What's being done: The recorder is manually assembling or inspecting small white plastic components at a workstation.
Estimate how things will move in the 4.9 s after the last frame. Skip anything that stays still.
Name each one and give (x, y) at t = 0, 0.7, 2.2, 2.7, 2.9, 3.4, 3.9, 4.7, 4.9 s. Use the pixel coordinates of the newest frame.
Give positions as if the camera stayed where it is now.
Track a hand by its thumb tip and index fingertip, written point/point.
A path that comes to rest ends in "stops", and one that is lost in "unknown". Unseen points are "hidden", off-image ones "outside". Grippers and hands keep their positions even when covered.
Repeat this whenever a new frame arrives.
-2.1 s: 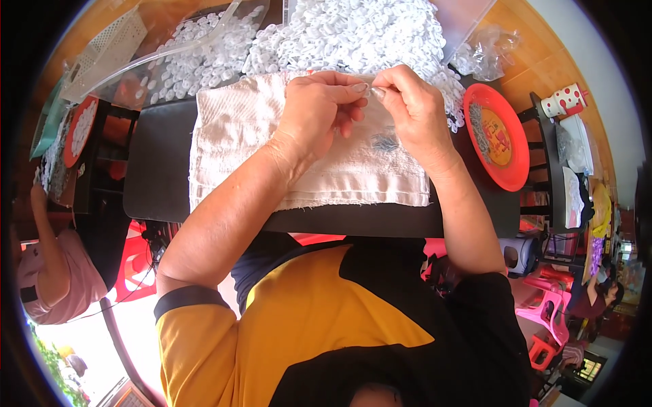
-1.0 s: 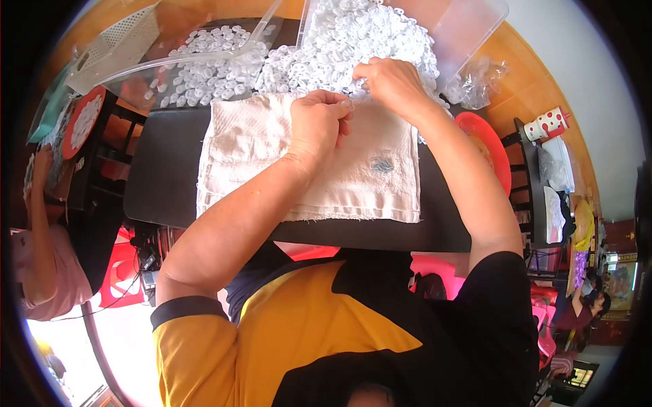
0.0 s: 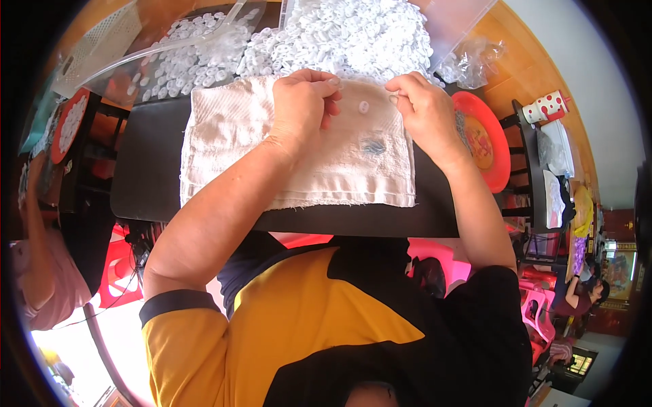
white plastic clip base: (338, 82) (347, 87) (356, 93) (356, 94) (357, 93) (358, 89) (367, 88) (371, 102) (373, 107)
white oval plastic cap: (364, 106) (364, 106) (369, 89) (371, 89) (371, 88) (364, 85) (374, 83) (378, 97) (378, 103)
left hand: (336, 82)/(337, 84) (341, 87)/(343, 88) (351, 92)/(346, 94) (354, 93)/(349, 95) (354, 92)/(351, 93) (355, 92)/(352, 92) (362, 93)/(359, 87) (379, 113)/(378, 90) (382, 117)/(382, 95)
right hand: (401, 94)/(391, 88) (373, 95)/(373, 95) (374, 90)/(366, 84) (376, 89)/(369, 83) (377, 89)/(368, 82) (375, 87)/(365, 84) (382, 85)/(372, 88) (389, 94)/(375, 107) (388, 99)/(375, 112)

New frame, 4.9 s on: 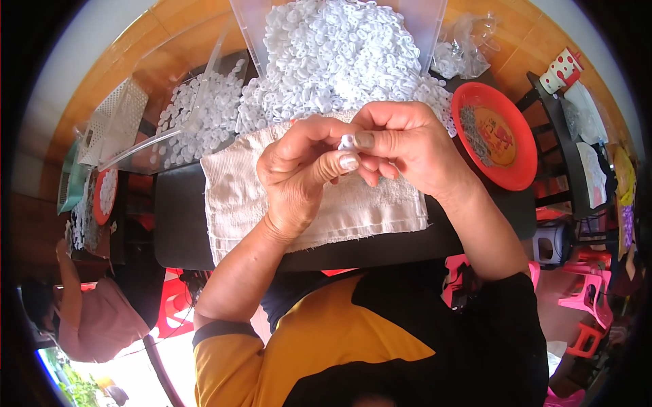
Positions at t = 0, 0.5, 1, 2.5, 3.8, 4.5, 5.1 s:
handful of white plastic parts: hidden hidden hidden hidden (330, 70) (325, 167) (325, 167)
left hand: (354, 154)/(351, 130) (346, 141)/(340, 127) (207, 89)/(207, 87) (312, 135)/(315, 138) (326, 85)/(333, 73) (282, 147)/(285, 140) (326, 121)/(327, 119)
right hand: (358, 133)/(353, 147) (351, 133)/(349, 149) (374, 125)/(376, 124) (338, 134)/(342, 132) (363, 127)/(368, 122) stops

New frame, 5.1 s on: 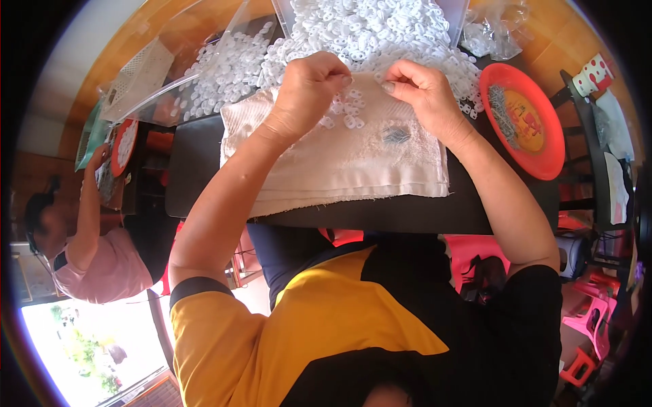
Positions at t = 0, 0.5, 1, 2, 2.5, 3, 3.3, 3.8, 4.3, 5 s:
white plastic clip base: hidden (362, 67) (360, 72) (353, 72) (352, 79) (354, 74) (353, 73) (357, 78) (351, 74) (330, 64)
left hand: (348, 80)/(348, 79) (360, 70)/(359, 66) (358, 76)/(359, 76) (350, 76)/(352, 73) (353, 80)/(351, 80) (348, 77)/(350, 75) (347, 75)/(349, 75) (353, 81)/(354, 81) (342, 75)/(343, 74) (325, 65)/(327, 66)
right hand: (386, 86)/(390, 87) (366, 65)/(367, 68) (367, 67)/(369, 66) (369, 74)/(369, 72) (370, 78)/(369, 76) (364, 77)/(363, 80) (371, 74)/(370, 70) (369, 80)/(368, 81) (366, 68)/(364, 74) (395, 73)/(387, 74)

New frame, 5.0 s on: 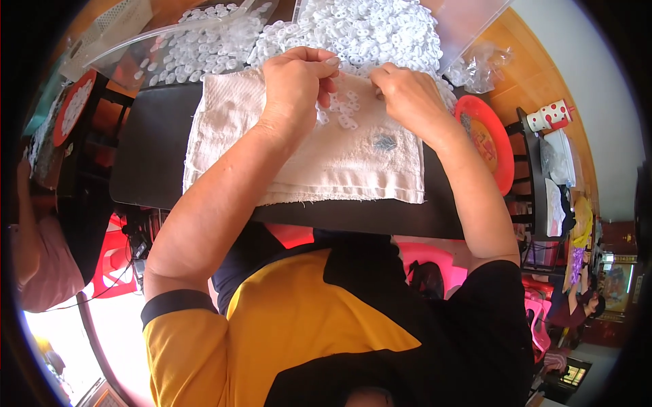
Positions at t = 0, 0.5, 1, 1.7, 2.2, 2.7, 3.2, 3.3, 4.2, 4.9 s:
white plastic clip base: (337, 61) (354, 71) (360, 75) (365, 79) (367, 82) (369, 82) (380, 85) (382, 89) (381, 108) (382, 99)
white oval plastic cap: hidden (390, 105) (389, 109) (378, 76) (377, 79) (374, 78) (385, 81) (387, 85) (383, 105) (382, 96)
left hand: (333, 61)/(333, 61) (348, 71)/(349, 74) (356, 77)/(354, 78) (361, 80)/(358, 81) (361, 83)/(359, 84) (364, 83)/(362, 85) (385, 92)/(381, 79) (388, 97)/(384, 79) (395, 122)/(386, 106) (392, 117)/(385, 98)
right hand: (388, 85)/(379, 84) (407, 104)/(403, 97) (391, 105)/(394, 103) (386, 78)/(380, 74) (386, 81)/(380, 74) (385, 80)/(375, 77) (399, 79)/(383, 83) (400, 84)/(385, 92) (393, 99)/(381, 110) (396, 91)/(382, 103)

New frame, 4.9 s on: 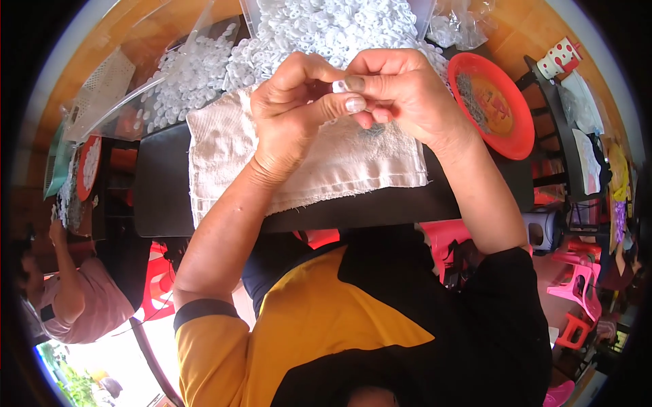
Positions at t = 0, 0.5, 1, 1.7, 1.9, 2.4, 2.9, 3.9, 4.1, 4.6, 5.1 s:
white plastic clip base: (339, 89) (340, 82) (339, 80) (341, 91) (343, 88) (345, 91) (347, 87) (345, 74) (348, 73) (350, 72) (348, 82)
white oval plastic cap: (340, 85) (342, 80) (341, 78) (343, 89) (344, 86) (346, 88) (348, 84) (348, 72) (351, 69) (351, 70) (349, 79)
left hand: (356, 104)/(341, 87) (353, 94)/(342, 76) (351, 95)/(338, 75) (361, 102)/(335, 83) (364, 102)/(338, 79) (365, 103)/(341, 81) (367, 102)/(337, 80) (332, 77)/(337, 80) (334, 78)/(338, 83) (354, 88)/(343, 66) (364, 94)/(349, 76)
right hand: (350, 76)/(344, 92) (354, 68)/(346, 83) (353, 69)/(348, 86) (354, 77)/(350, 93) (356, 73)/(351, 90) (357, 78)/(352, 91) (360, 74)/(355, 84) (359, 65)/(354, 70) (364, 61)/(358, 67) (364, 62)/(356, 66) (362, 70)/(357, 75)

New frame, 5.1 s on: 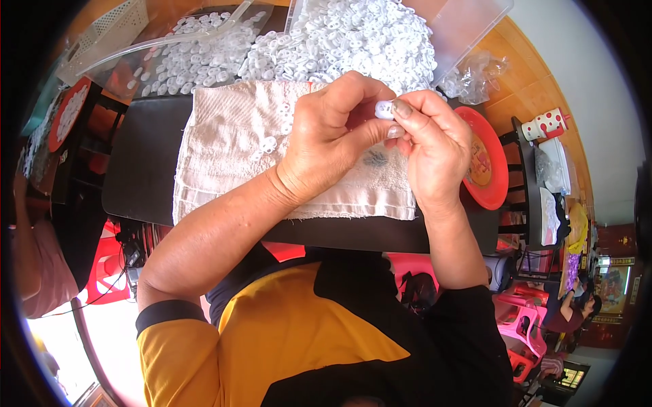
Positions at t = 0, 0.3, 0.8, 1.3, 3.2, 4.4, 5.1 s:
white plastic clip base: (384, 111) (335, 47) hidden hidden hidden hidden hidden
white oval plastic cap: (386, 109) (337, 45) hidden hidden hidden hidden hidden
left hand: (396, 127)/(389, 107) (347, 54)/(340, 41) (265, 24)/(263, 7) (352, 126)/(347, 134) (373, 98)/(373, 99) (361, 95)/(363, 96) (365, 98)/(366, 99)
right hand: (401, 105)/(391, 107) (392, 106)/(388, 108) (381, 136)/(374, 132) (378, 129)/(374, 124) (387, 95)/(385, 95) (380, 98)/(382, 100) (378, 99)/(380, 101)

